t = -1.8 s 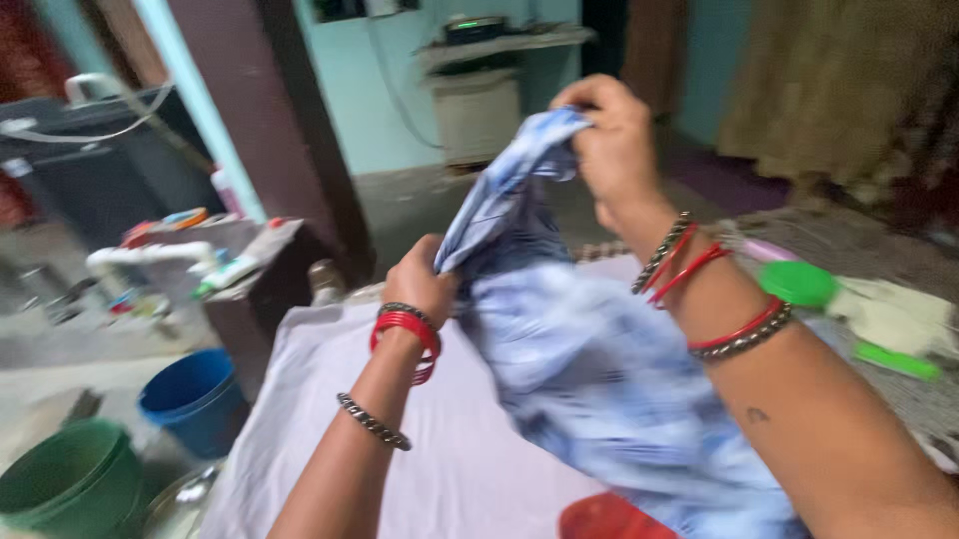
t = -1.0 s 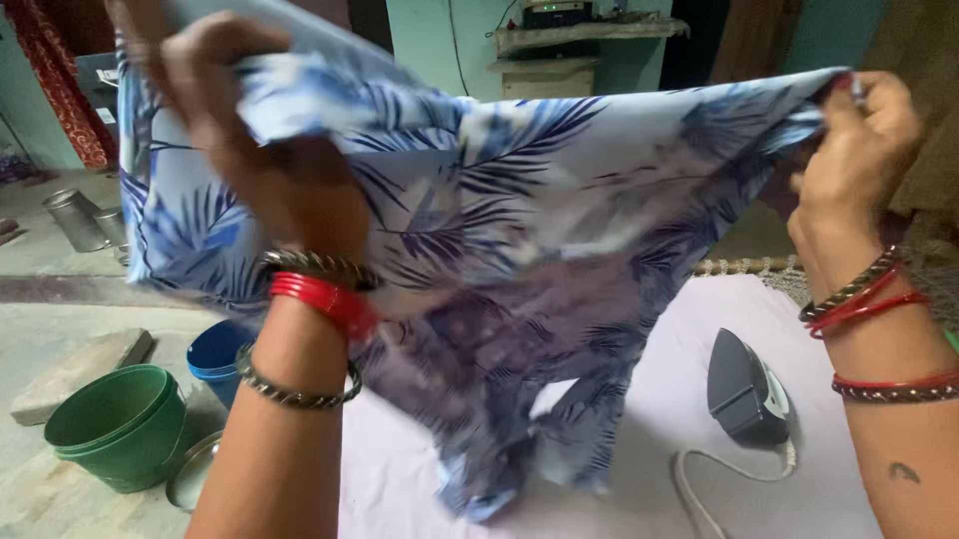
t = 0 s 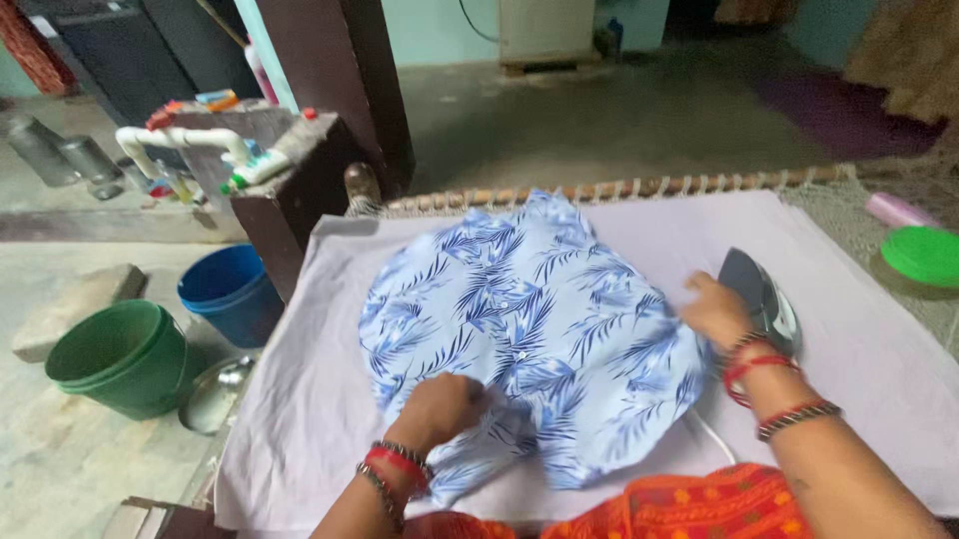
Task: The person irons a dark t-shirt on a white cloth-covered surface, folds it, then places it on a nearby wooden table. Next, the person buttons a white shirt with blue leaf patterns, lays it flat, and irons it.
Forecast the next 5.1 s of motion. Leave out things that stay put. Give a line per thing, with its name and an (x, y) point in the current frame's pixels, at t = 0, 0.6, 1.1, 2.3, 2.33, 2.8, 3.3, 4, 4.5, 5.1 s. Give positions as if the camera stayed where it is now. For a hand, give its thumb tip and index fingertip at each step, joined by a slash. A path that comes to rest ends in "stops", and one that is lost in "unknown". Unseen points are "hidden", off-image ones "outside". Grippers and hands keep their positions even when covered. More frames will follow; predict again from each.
white shirt with blue leaf pattern: (524, 337) (517, 323) (513, 319) (515, 316) (516, 315) (517, 320) (508, 311) (516, 313) stops
left hand: (495, 395)/(477, 404) (517, 400)/(509, 401) (544, 349)/(529, 336) (539, 336)/(540, 337) (539, 336)/(541, 338) (511, 354)/(501, 354) (529, 341)/(515, 336) (536, 349)/(532, 342) (533, 344)/(531, 337) (527, 333)/(521, 331)
right hand: (686, 308)/(688, 285) (566, 373)/(550, 356) (554, 344)/(549, 343) (552, 329)/(550, 335) (553, 329)/(551, 335) (581, 308)/(581, 314) (563, 326)/(563, 334) (546, 340)/(549, 348) (553, 343)/(550, 344) (548, 335)/(542, 338)

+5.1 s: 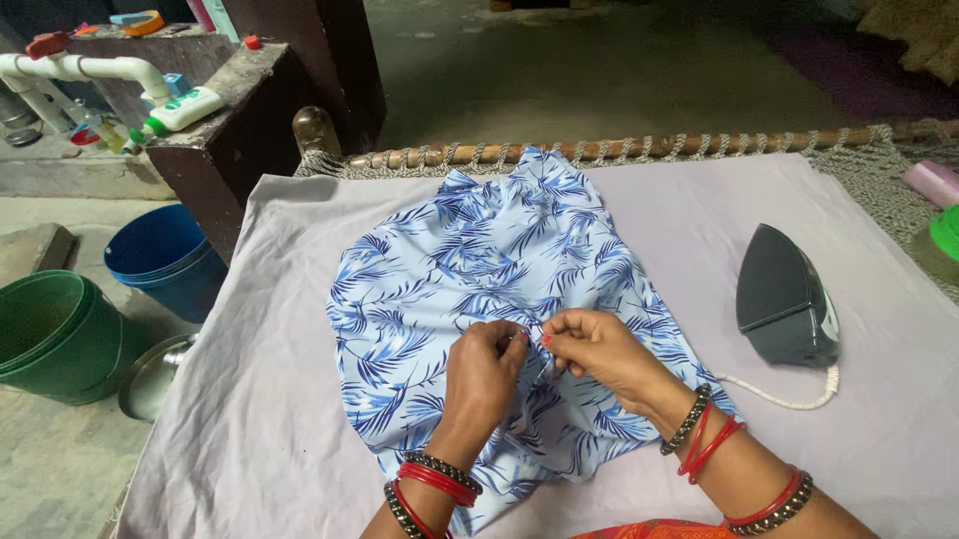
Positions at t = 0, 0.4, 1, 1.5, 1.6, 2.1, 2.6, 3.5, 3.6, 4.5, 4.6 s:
white shirt with blue leaf pattern: (506, 310) (509, 310) (516, 311) (513, 317) (521, 318) (525, 332) (524, 334) stops
left hand: (522, 338)/(514, 333) (526, 344)/(524, 336) (549, 359)/(552, 350) (526, 342)/(497, 310) (520, 331)/(497, 315) (516, 307)/(506, 295) (516, 303)/(508, 293) (520, 306)/(517, 296) (524, 309)/(520, 297) (531, 314)/(526, 306) (523, 312)/(520, 305)
right hand: (548, 340)/(540, 341) (548, 334)/(543, 335) (560, 319)/(554, 321) (603, 309)/(590, 311) (594, 312)/(583, 313) (520, 299)/(526, 302) (534, 298)/(529, 294) (536, 295)/(533, 296) (538, 294)/(535, 296) (543, 300)/(537, 303) (550, 296)/(545, 299)

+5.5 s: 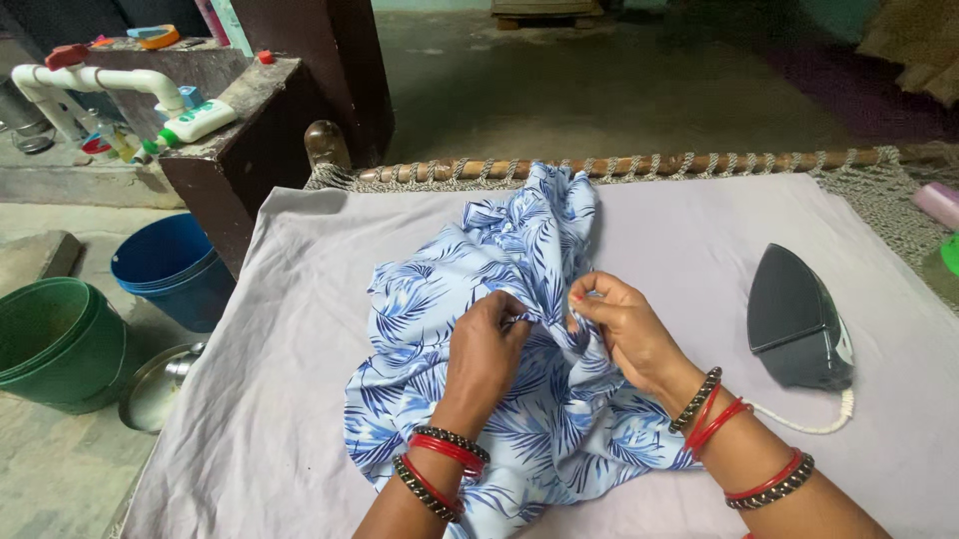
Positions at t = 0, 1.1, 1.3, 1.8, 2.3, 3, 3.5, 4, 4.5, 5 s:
white shirt with blue leaf pattern: (536, 359) (539, 360) (541, 360) (536, 367) (524, 361) (530, 388) stops
left hand: (527, 323)/(519, 309) (538, 320)/(538, 316) (537, 315)/(539, 312) (549, 326)/(545, 321) (515, 320)/(508, 315) (524, 335)/(514, 302) (545, 343)/(538, 318) (544, 335)/(533, 337) (545, 329)/(546, 328) (548, 327)/(550, 332)
right hand: (574, 296)/(570, 299) (559, 312)/(557, 312) (558, 312)/(554, 309) (566, 314)/(563, 316) (602, 285)/(598, 288) (557, 355)/(570, 354) (555, 327)/(557, 333) (560, 322)/(557, 324) stops

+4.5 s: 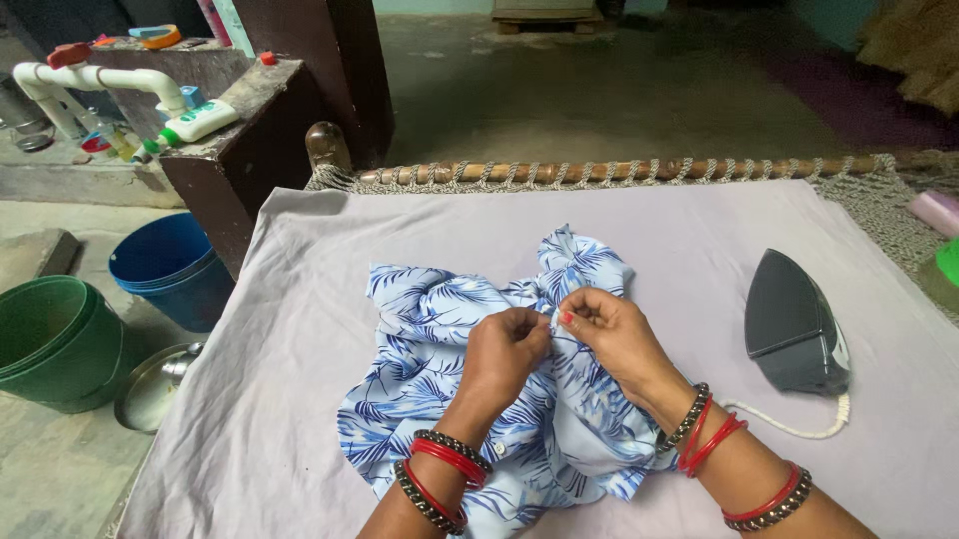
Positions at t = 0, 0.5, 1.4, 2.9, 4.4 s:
left hand: (545, 330)/(545, 329) (548, 328)/(549, 333) (539, 327)/(526, 322) (545, 334)/(543, 323) (551, 336)/(545, 325)
right hand: (561, 317)/(558, 318) (557, 321)/(555, 320) (595, 290)/(601, 307) (571, 316)/(566, 321) (567, 322)/(559, 320)

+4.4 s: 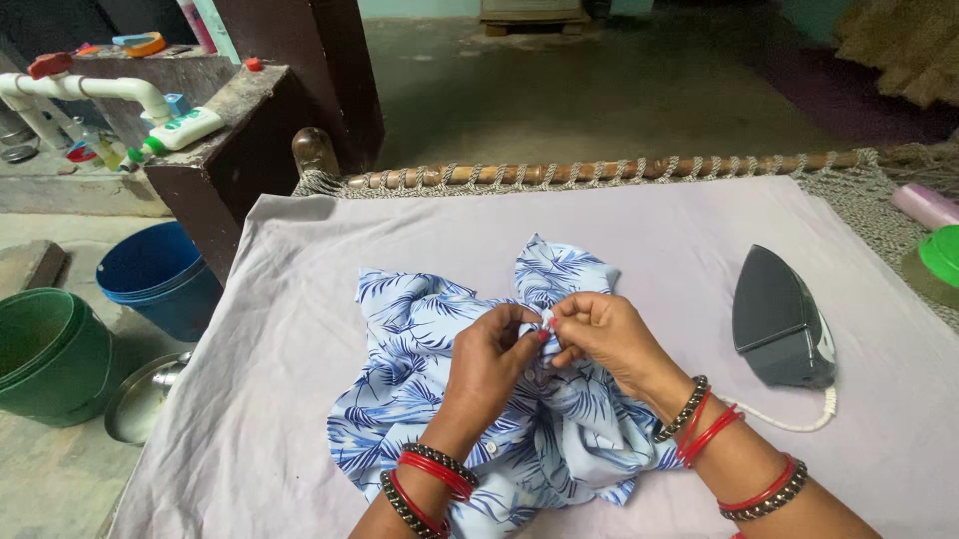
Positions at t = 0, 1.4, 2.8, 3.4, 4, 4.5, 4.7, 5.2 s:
white shirt with blue leaf pattern: (524, 401) (521, 398) (473, 362) (466, 361) (492, 363) (491, 351) (491, 335) (475, 330)
left hand: (540, 338)/(534, 327) (531, 333)/(526, 319) (337, 286)/(291, 255) (465, 484)/(471, 428) (309, 369)/(284, 343) (475, 423)/(465, 406) (490, 375)/(452, 330) (291, 387)/(266, 399)
right hand: (556, 323)/(548, 322) (552, 323)/(545, 319) (665, 272)/(679, 249) (610, 457)/(612, 416) (704, 311)/(715, 290) (555, 416)/(549, 392) (571, 336)/(589, 321) (718, 326)/(711, 321)

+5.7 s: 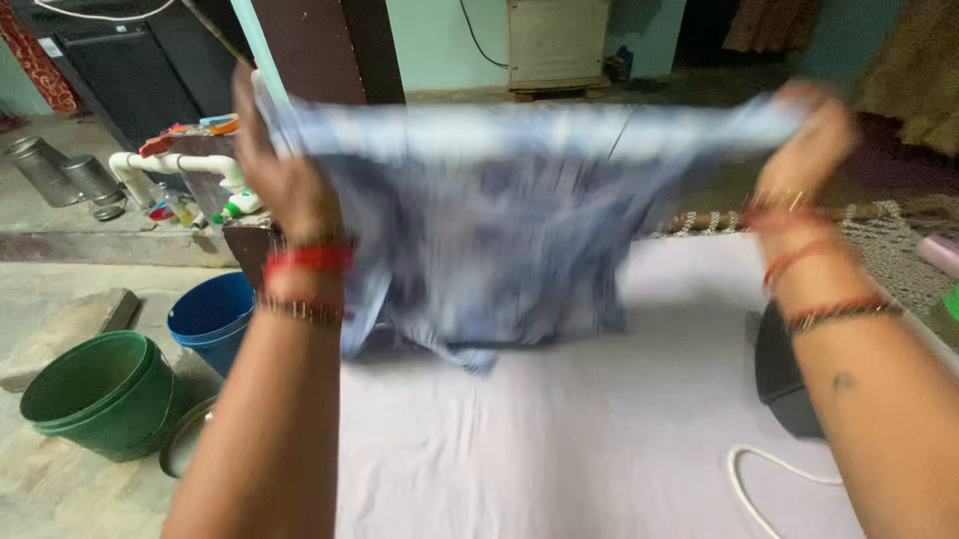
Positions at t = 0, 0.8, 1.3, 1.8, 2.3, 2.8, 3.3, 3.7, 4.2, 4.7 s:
white shirt with blue leaf pattern: (494, 217) (512, 356) (520, 367) (505, 364) (505, 353) (516, 348) (513, 346) (512, 355) (510, 367) (512, 359)
left hand: (283, 141)/(245, 89) (314, 447)/(343, 430) (312, 504)/(327, 499) (440, 360)/(435, 336) (354, 308)/(340, 305) (467, 304)/(472, 292) (439, 270)/(419, 248) (460, 410)/(452, 363) (411, 538)/(441, 490) (421, 508)/(416, 497)
right hand: (836, 85)/(823, 79) (744, 434)/(710, 404) (750, 472)/(731, 464) (554, 380)/(549, 348) (607, 307)/(615, 286) (564, 304)/(563, 285) (598, 266)/(607, 256) (598, 393)/(592, 356) (721, 521)/(687, 485) (703, 464)/(702, 452)

